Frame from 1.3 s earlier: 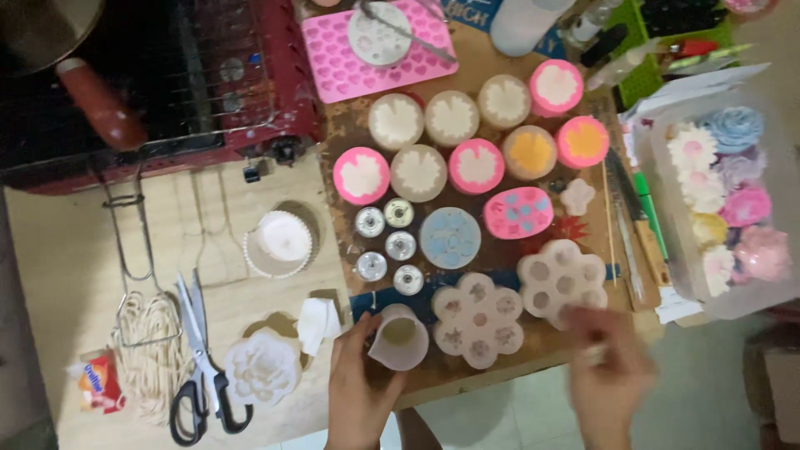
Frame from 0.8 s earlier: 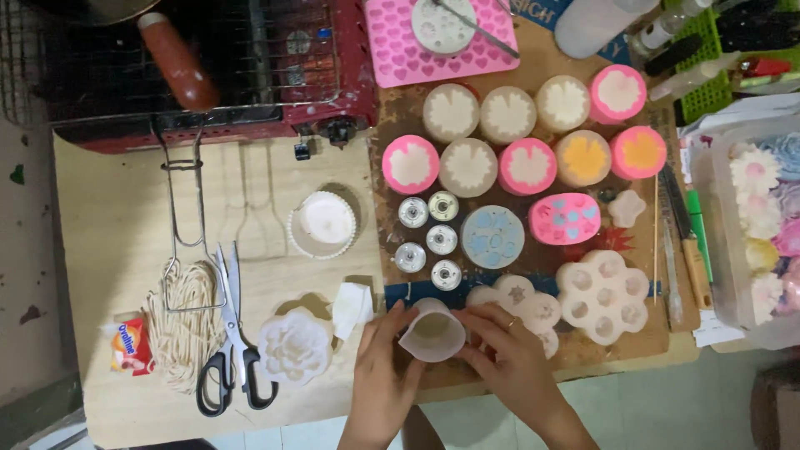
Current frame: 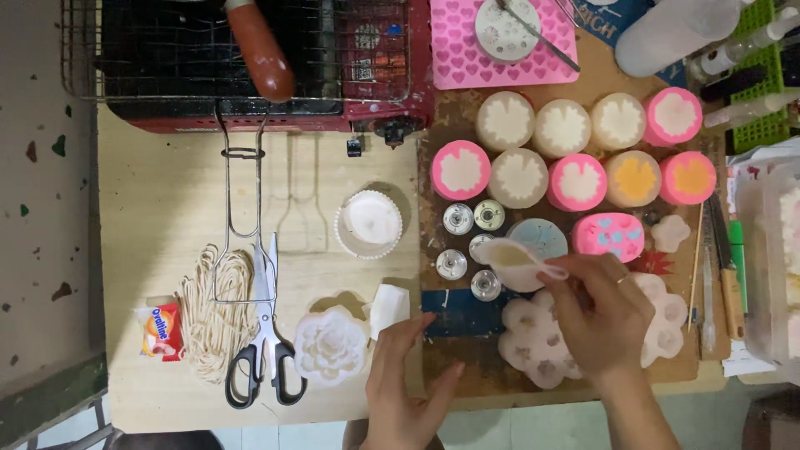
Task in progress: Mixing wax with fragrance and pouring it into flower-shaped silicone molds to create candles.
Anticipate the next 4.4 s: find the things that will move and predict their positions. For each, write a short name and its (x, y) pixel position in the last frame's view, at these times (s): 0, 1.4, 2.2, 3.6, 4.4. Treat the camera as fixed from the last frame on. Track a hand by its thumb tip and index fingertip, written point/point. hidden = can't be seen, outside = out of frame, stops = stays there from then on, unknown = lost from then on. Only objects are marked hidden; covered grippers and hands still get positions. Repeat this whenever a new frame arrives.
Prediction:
translucent silicone pouring cup: (512, 264) (514, 240) (515, 240) (541, 273) (544, 271)
left hand: (456, 365)/(420, 318) (453, 368)/(425, 318) (454, 371)/(426, 320) (459, 383)/(434, 335) (460, 384)/(435, 335)
right hand: (548, 272)/(558, 263) (539, 249)/(550, 239) (541, 249)/(550, 237) (566, 285)/(579, 276) (569, 283)/(583, 273)

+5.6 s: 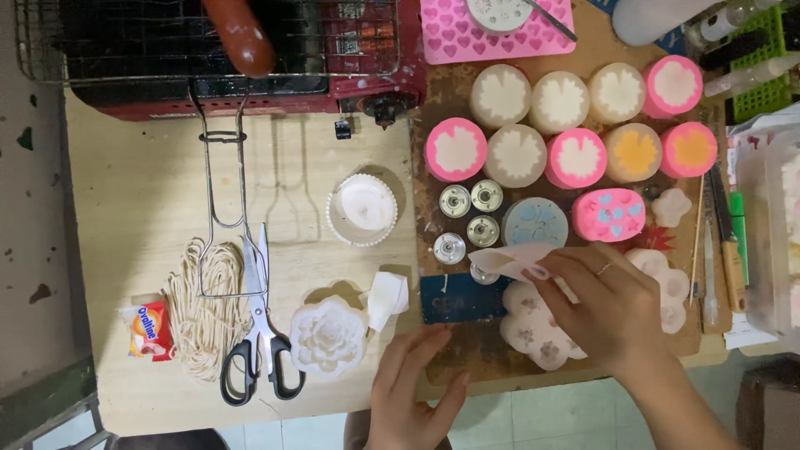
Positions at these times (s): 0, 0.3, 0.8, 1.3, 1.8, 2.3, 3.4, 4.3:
translucent silicone pouring cup: (510, 262) (504, 262) (504, 263) (502, 264) (545, 272) (545, 272) (513, 252) (547, 271)
left hand: (462, 378)/(443, 336) (460, 379)/(441, 339) (457, 371)/(439, 327) (457, 373)/(438, 328) (455, 369)/(435, 321) (463, 332)/(423, 259) (466, 324)/(427, 250) (462, 337)/(434, 282)
right hand: (538, 275)/(547, 262) (527, 278)/(535, 264) (528, 278)/(532, 266) (529, 276)/(538, 263) (580, 279)/(596, 270) (584, 280)/(602, 273) (537, 269)/(544, 255) (584, 276)/(599, 265)

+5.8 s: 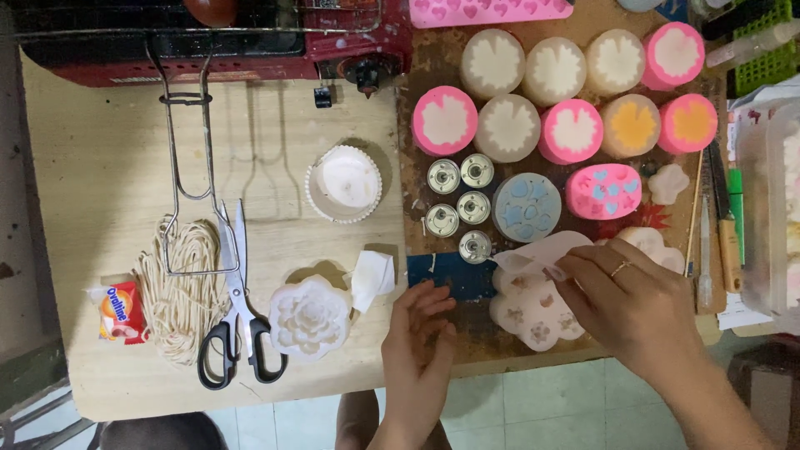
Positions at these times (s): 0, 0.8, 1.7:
translucent silicone pouring cup: (540, 256) (541, 256) (540, 220)
left hand: (447, 330)/(430, 284) (450, 331)/(434, 285) (451, 335)/(447, 345)
right hand: (564, 277)/(568, 263) (564, 278)/(569, 263) (569, 231)/(587, 219)

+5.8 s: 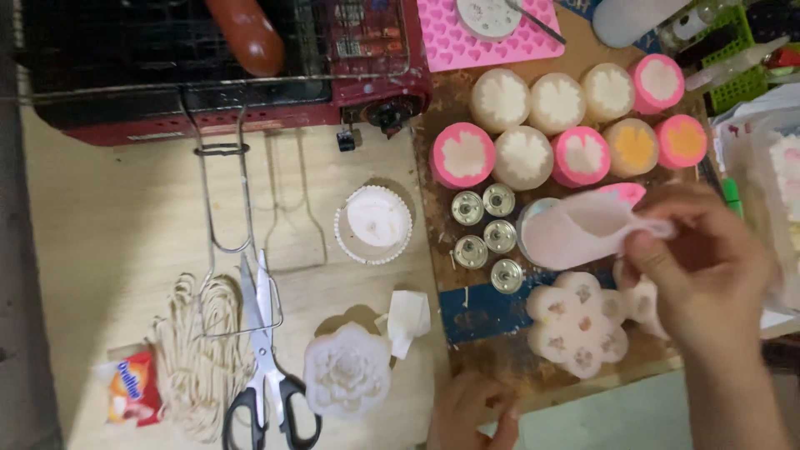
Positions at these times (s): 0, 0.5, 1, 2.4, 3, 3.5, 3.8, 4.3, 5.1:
translucent silicone pouring cup: (579, 230) (390, 226) (386, 227) (403, 233) (407, 233) (406, 234) (407, 233) (401, 226) (376, 222)
clear plastic pipette: hidden outside hidden (493, 239) (463, 227) (455, 223) (452, 221) (469, 226) (560, 215)
left hand: (511, 407)/(500, 395) (439, 435)/(443, 434) (380, 426)/(378, 432) (410, 263)/(379, 205) (412, 257)/(378, 200) (412, 253)/(371, 196) (415, 254)/(369, 193) (414, 254)/(356, 190) (427, 282)/(323, 234)
right hand: (632, 234)/(645, 216) (436, 243)/(447, 228) (677, 274)/(685, 258) (530, 245)/(536, 233) (454, 231)/(460, 225) (453, 232)/(461, 217) (453, 232)/(462, 215) (501, 233)/(504, 218) (607, 219)/(607, 218)

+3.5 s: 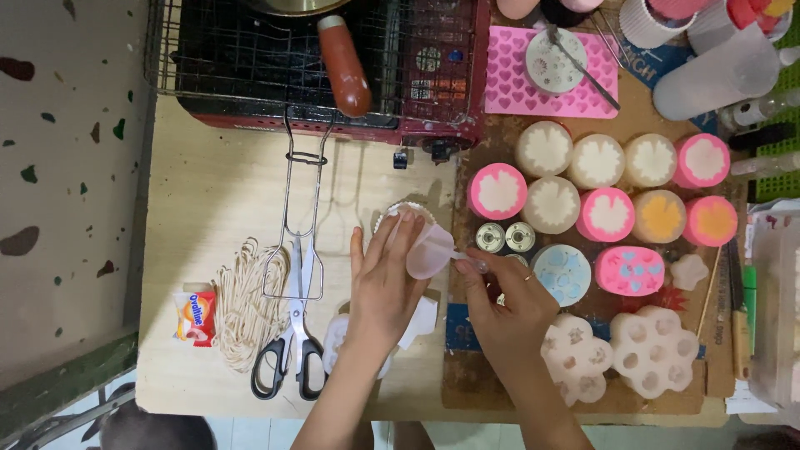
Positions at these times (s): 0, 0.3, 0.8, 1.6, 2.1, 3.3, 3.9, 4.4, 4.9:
translucent silicone pouring cup: (428, 251) (428, 251) (424, 244) (406, 236) stops
clear plastic pipette: (465, 259) (463, 257) (478, 261) (564, 266) (593, 269) (577, 305) (559, 306) (629, 334) (646, 352)
left hand: (429, 266)/(406, 216) (431, 268)/(405, 214) (431, 268)/(396, 209) (434, 296)/(362, 241) (430, 306)/(362, 249) (418, 290)/(360, 235) (415, 289)/(358, 239) (494, 304)/(488, 285) (501, 285)/(496, 275)
right hand: (464, 262)/(474, 251) (465, 261)/(475, 250) (505, 272)/(511, 259) (604, 281)/(606, 279) (638, 284)/(634, 292) (609, 314)/(603, 322) (599, 320)/(597, 328) (667, 352)/(663, 351) (696, 378)/(695, 376)

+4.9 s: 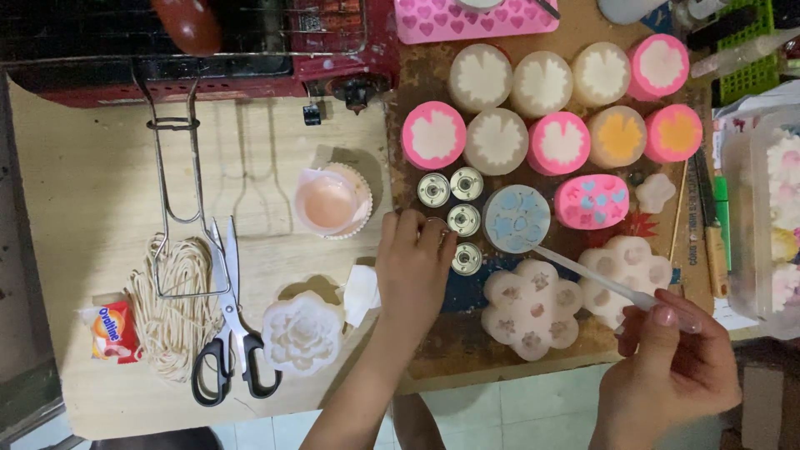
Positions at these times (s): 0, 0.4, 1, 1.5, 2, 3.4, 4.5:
translucent silicone pouring cup: (329, 200) (329, 200) (329, 200) (329, 200) (329, 200) (347, 208) (324, 198)
clear plastic pipette: (612, 286) (614, 286) (614, 282) (613, 283) (422, 220) (443, 212) (557, 285)
left hand: (451, 239)/(442, 229) (445, 234)/(437, 229) (437, 239)/(433, 235) (439, 243)/(429, 233) (364, 258)/(282, 233) (366, 236)/(295, 185) (361, 245)/(252, 201)
right hand: (666, 306)/(666, 303) (667, 301)/(668, 298) (664, 300)/(667, 295) (664, 299)/(667, 295) (454, 230)/(462, 214) (490, 219)/(495, 208) (601, 298)/(599, 297)

